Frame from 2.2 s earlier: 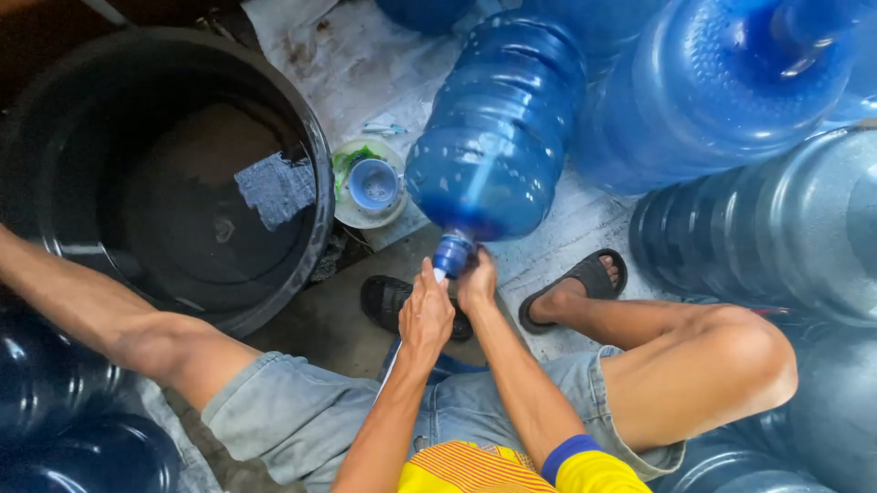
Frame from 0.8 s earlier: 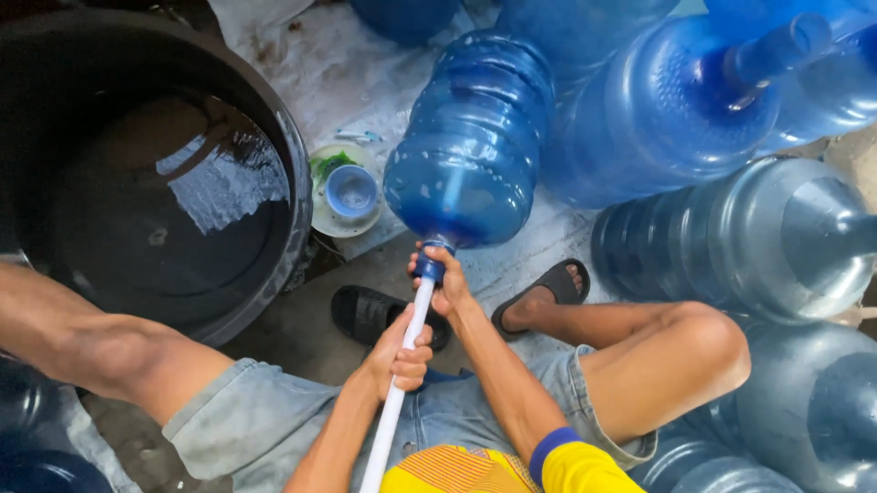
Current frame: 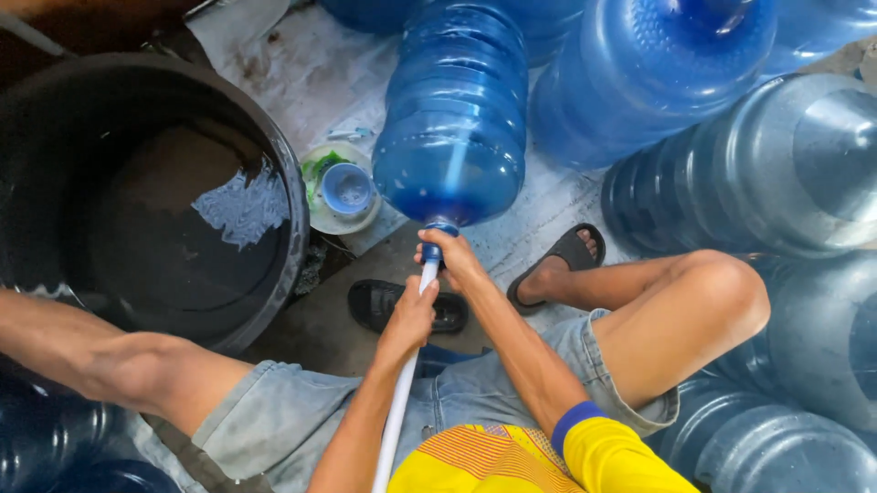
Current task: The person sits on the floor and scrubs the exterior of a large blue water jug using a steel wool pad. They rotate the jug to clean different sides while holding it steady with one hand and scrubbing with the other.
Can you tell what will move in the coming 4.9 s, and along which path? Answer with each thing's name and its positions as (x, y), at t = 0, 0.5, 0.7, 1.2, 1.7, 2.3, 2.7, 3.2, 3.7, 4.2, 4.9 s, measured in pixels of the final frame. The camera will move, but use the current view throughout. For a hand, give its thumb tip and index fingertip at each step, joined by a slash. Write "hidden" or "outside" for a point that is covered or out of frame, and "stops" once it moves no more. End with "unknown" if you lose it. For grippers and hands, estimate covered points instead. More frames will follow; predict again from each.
large blue water jug: (452, 116) (451, 114) (451, 114) (452, 121) (449, 121) (453, 126) stops
long white brush stick: (426, 285) (416, 288) (421, 287) (422, 297) (419, 293) (422, 291) (417, 288) (412, 313) (411, 318) (419, 298) (418, 294)
left hand: (435, 282)/(432, 291) (409, 278)/(419, 311) (420, 281)/(427, 317) (433, 292)/(432, 305) (410, 271)/(422, 302) (441, 306)/(435, 297) (435, 309)/(425, 303) (430, 337)/(423, 344) (416, 355)/(408, 354) (429, 306)/(418, 313) (431, 307)/(428, 317)
right hand: (420, 232)/(424, 238) (423, 229)/(415, 231) stops

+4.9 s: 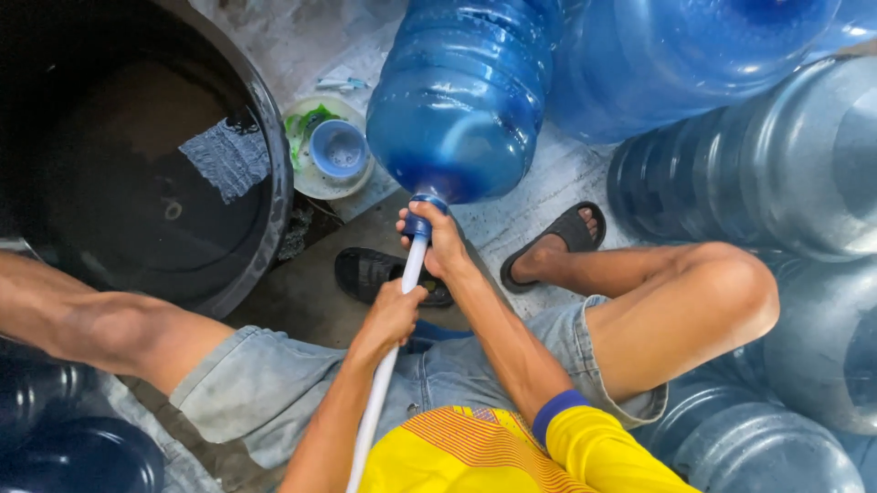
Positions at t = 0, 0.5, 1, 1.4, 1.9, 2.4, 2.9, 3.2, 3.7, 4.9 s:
long white brush stick: (411, 274) (417, 271) (410, 269) (413, 289) (417, 282) (412, 277) (412, 282) (411, 279) (403, 290) (393, 286)
left hand: (425, 288)/(421, 299) (425, 291)/(413, 300) (417, 285)/(414, 292) (428, 272)/(424, 275) (402, 278)/(412, 309) (422, 284)/(419, 310) (422, 294)/(412, 316) (420, 304)/(422, 311) (410, 318)/(406, 320) (393, 324)/(381, 324)

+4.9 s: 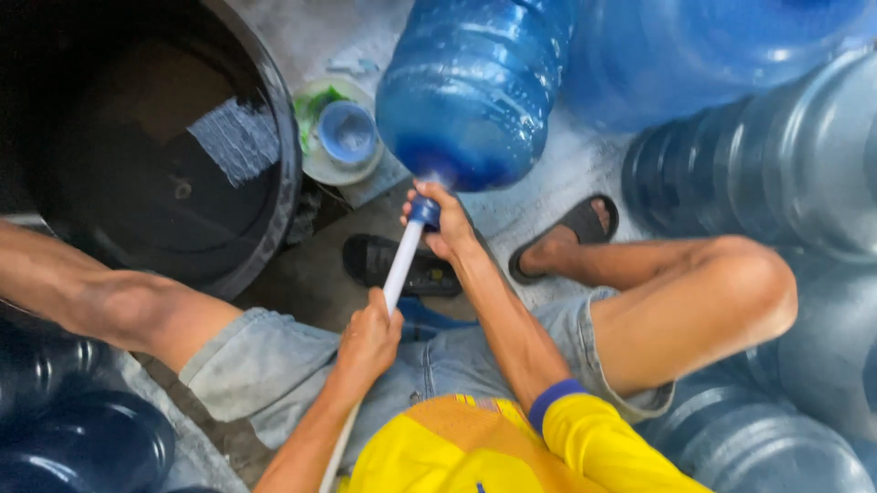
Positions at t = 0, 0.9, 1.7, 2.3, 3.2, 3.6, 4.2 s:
long white brush stick: (397, 274) (419, 267) (415, 268) (416, 247) (416, 281) (415, 263) (417, 267)
left hand: (396, 312)/(385, 311) (441, 286)/(426, 296) (423, 297)/(423, 299) (415, 269)/(408, 265) (419, 321)/(410, 316) (422, 288)/(414, 286) (422, 299)/(423, 306)

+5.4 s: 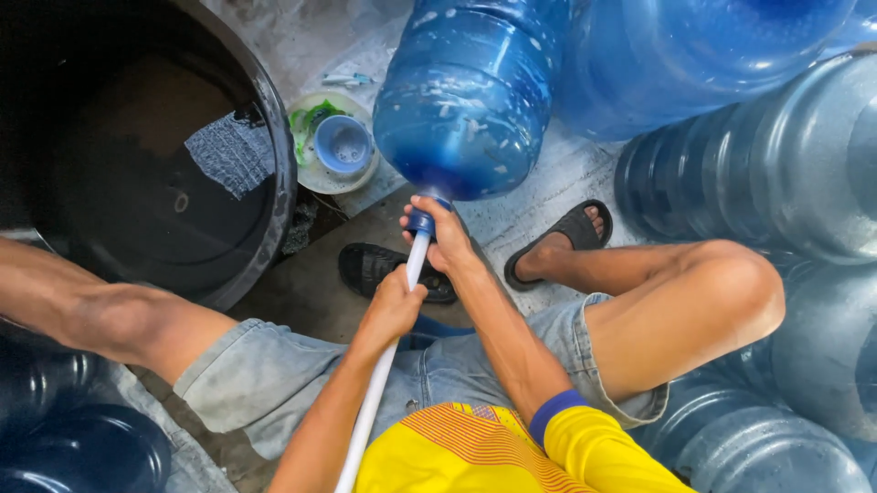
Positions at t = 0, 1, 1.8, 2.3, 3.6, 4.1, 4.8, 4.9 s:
left hand: (420, 286)/(415, 284) (426, 293)/(420, 300) (414, 291)/(403, 269) (420, 287)/(406, 258) (413, 282)/(436, 293) (402, 305)/(389, 274) (410, 296)/(387, 288) (409, 296)/(388, 286)
right hand: (410, 199)/(411, 204) (409, 201)/(409, 207) (408, 196)/(407, 203) (410, 204)/(408, 205) (411, 203)/(410, 206) (404, 201)/(408, 209) (406, 204)/(428, 211) (410, 200)/(415, 212)

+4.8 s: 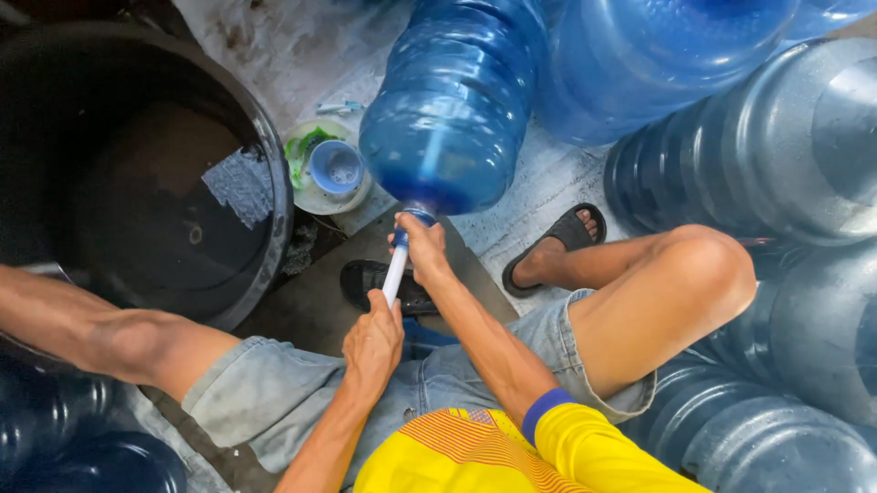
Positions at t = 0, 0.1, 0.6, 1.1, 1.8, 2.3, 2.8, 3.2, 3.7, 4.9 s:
large blue water jug: (449, 104) (448, 104) (443, 111) (440, 120) (443, 119) (447, 117) (428, 117) (435, 94) (430, 66) (407, 67)
long white brush stick: (393, 277) (395, 275) (399, 306) (388, 306) (393, 306) (386, 308) (319, 314) outside stops
left hand: (398, 305)/(377, 298) (399, 305)/(379, 297) (398, 337)/(398, 365) (373, 346)/(378, 383) (381, 359)/(382, 394) (371, 395)/(367, 416) (320, 415)/(328, 321) (316, 189)/(321, 202) (309, 248)/(307, 232) (359, 171)/(349, 162)
right hand: (392, 217)/(416, 224) (395, 213)/(402, 225) (394, 209)/(400, 216) (398, 206)/(399, 204) (397, 204)/(395, 210) (398, 204)/(394, 212) (371, 154)/(376, 163) (480, 9)/(425, 6) (504, 14)/(494, 45) outside

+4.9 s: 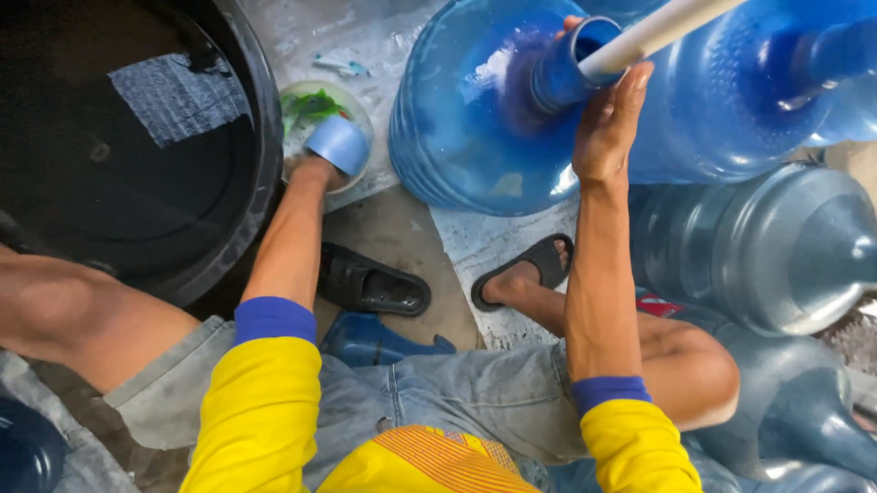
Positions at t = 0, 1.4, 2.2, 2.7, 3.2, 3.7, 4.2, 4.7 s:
large blue water jug: (504, 107) (523, 108) (496, 118) (491, 123) (512, 143) (520, 148) (548, 165) (548, 181)
steel wool pad: hidden (525, 144) (528, 158) (546, 211) (585, 219) (599, 165) (538, 206) (532, 180)
left hand: (359, 159)/(347, 143) (512, 141)/(524, 117) (503, 156)/(521, 134) (537, 215)/(558, 207) (524, 180)/(537, 127) (623, 98)/(602, 78) (621, 139)/(578, 113) (611, 132)/(601, 117)
right hand: (643, 79)/(577, 32) (607, 89)/(586, 67) (601, 84)/(556, 57) (589, 97)/(542, 67) (585, 192)/(610, 173) (594, 146)/(615, 121) (542, 189)/(581, 156) (550, 171)/(591, 133)

